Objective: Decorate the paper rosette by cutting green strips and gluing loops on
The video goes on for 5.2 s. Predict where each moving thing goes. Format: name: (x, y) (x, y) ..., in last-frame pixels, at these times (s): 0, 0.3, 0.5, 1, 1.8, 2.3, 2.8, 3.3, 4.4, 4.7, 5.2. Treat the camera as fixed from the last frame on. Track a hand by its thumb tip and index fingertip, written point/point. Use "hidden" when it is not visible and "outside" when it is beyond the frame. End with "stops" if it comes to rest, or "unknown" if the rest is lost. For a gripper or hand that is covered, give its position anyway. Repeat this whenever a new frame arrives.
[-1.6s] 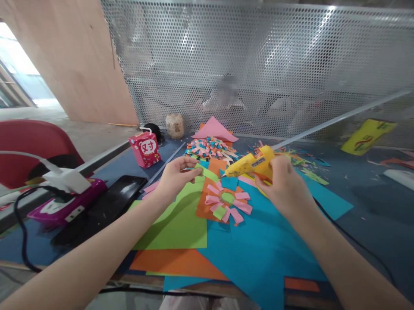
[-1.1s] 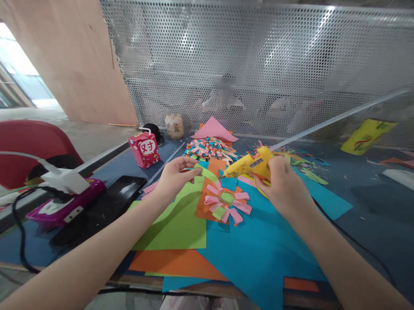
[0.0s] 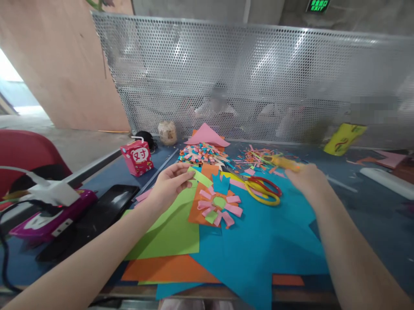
yellow hot glue gun: (287, 164) (292, 177) (297, 187) stops
green paper strip: (201, 177) (202, 178) (201, 178) (200, 177) (192, 175) (190, 173) (189, 172) (194, 181) stops
paper rosette with ribbon tails: (219, 205) (219, 205) (219, 205) (214, 204) (230, 195) (227, 193) (229, 191) (227, 193) stops
left hand: (194, 172)/(190, 167) (195, 173)/(191, 168) (194, 174)/(190, 169) (192, 173)/(189, 169) (184, 173)/(180, 170) (189, 174)/(181, 165) (193, 173)/(187, 163) (200, 183)/(194, 171) (203, 186)/(198, 175) (203, 185)/(199, 174) (203, 183)/(197, 171)

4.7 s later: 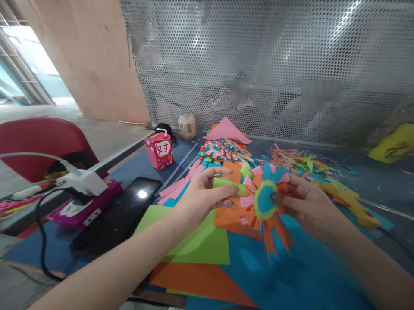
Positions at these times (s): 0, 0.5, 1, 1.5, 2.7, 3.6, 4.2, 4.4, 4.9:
green paper strip: (229, 185) (228, 182) (227, 182) (228, 180) (237, 175) (222, 181) (221, 180) (221, 179) (243, 151)
paper rosette with ribbon tails: (266, 201) (266, 198) (267, 197) (267, 197) (278, 197) (264, 201) (264, 201) (262, 201) (293, 176)
left hand: (239, 188)/(232, 174) (240, 186)/(230, 171) (237, 186)/(230, 172) (241, 187)/(238, 170) (240, 187)/(233, 180) (244, 190)/(233, 172) (244, 186)/(232, 171) (246, 188)/(236, 175) (219, 161)/(237, 177)
right hand: (271, 194)/(272, 186) (272, 193)/(270, 178) (274, 194)/(272, 178) (275, 194)/(273, 176) (289, 240)/(285, 238) (269, 250)/(259, 240) (272, 254)/(259, 239) (273, 253)/(257, 237) (305, 186)/(309, 174)

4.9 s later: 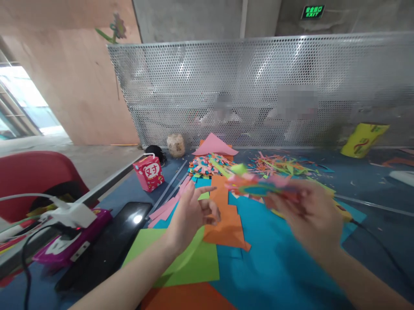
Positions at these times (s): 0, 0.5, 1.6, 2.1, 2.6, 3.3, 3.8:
yellow hot glue gun: (338, 208) (338, 208) (338, 208) (338, 208) (338, 208) (312, 189) (324, 160)
green paper strip: (220, 168) (211, 183) (208, 187) (251, 256) (222, 260) (217, 222) (216, 217)
paper rosette with ribbon tails: (262, 186) (246, 202) (244, 203) (262, 212) (243, 214) (215, 186) (211, 185)
left hand: (199, 181)/(219, 191) (213, 192)/(220, 192) (213, 192)/(216, 195) (212, 194)/(220, 198) (237, 222)/(237, 210) (213, 193)/(211, 192) (211, 191)/(206, 192)
right hand: (273, 193)/(272, 183) (254, 198)/(256, 186) (252, 199)/(253, 188) (280, 205)/(282, 208) (256, 208)/(255, 209) (300, 188)/(335, 196) (306, 168)/(326, 174)

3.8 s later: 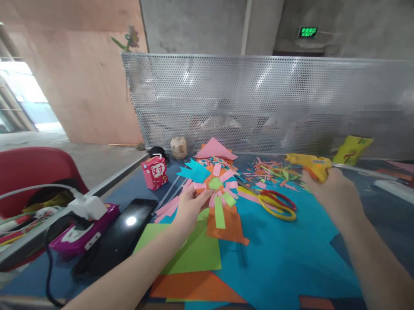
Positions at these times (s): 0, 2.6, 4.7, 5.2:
yellow hot glue gun: (314, 165) (248, 192) (306, 188) (316, 197)
green paper strip: (219, 213) (217, 211) (215, 209) (223, 231)
paper rosette with ribbon tails: (215, 184) (210, 183) (213, 182) (231, 200)
left hand: (215, 189)/(210, 191) (211, 187)/(204, 190) (212, 188)/(208, 187) (229, 203)/(224, 203)
right hand: (299, 173)/(316, 178) (257, 200)/(262, 198) (308, 189)/(321, 190) (249, 203)/(238, 191)

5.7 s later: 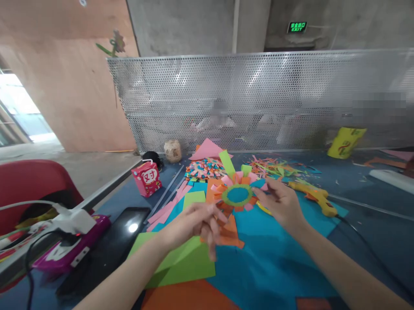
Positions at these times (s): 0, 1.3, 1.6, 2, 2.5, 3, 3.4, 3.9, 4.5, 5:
green paper strip: (227, 164) (227, 226) (225, 227) (219, 218) (218, 195) (216, 195) (215, 197) stops
paper rosette with ribbon tails: (237, 195) (242, 206) (241, 207) (239, 208) (238, 216) (243, 225) (239, 226) stops
left hand: (216, 207)/(229, 226) (221, 240)/(229, 215) (221, 234)/(236, 214) (220, 226)/(223, 201) (213, 195)/(209, 181) (211, 189)/(213, 183) (213, 193)/(210, 186) (213, 195)/(211, 188) (212, 195)/(209, 187) (216, 198)/(215, 192)
right hand: (254, 189)/(265, 198) (277, 229)/(260, 222) (273, 226)/(258, 215) (265, 219)/(254, 218) (254, 206)/(253, 208) (249, 202)/(249, 203) (249, 204)/(248, 206) (249, 204)/(252, 210) stops

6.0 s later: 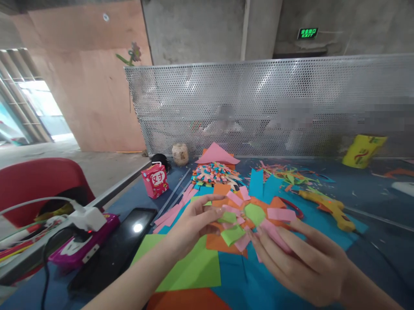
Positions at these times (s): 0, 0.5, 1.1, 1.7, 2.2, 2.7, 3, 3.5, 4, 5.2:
green paper strip: (228, 218) (226, 219) (222, 221) (237, 190) (224, 207) (224, 206) (224, 204) (224, 190) (221, 200) (240, 188)
paper rosette with ribbon tails: (254, 215) (252, 215) (249, 216) (263, 223) (247, 231) (246, 231) (247, 229) (243, 220) (241, 226) (261, 195)
left hand: (224, 206)/(226, 198) (227, 210)/(223, 198) (228, 215)/(224, 203) (209, 196)/(209, 191) (223, 202)/(218, 196) (224, 203)/(218, 198) (221, 199)/(215, 192) (216, 195)/(214, 191) (218, 197)/(216, 194) (223, 205)/(219, 200)
right hand: (264, 254)/(250, 251) (262, 259)/(247, 243) (254, 261)/(243, 245) (274, 202)/(272, 204) (253, 207)/(251, 208) (252, 209)/(249, 208) (253, 207)/(251, 208) (254, 204)/(252, 205) (251, 208)/(247, 207) (275, 201)/(271, 201)

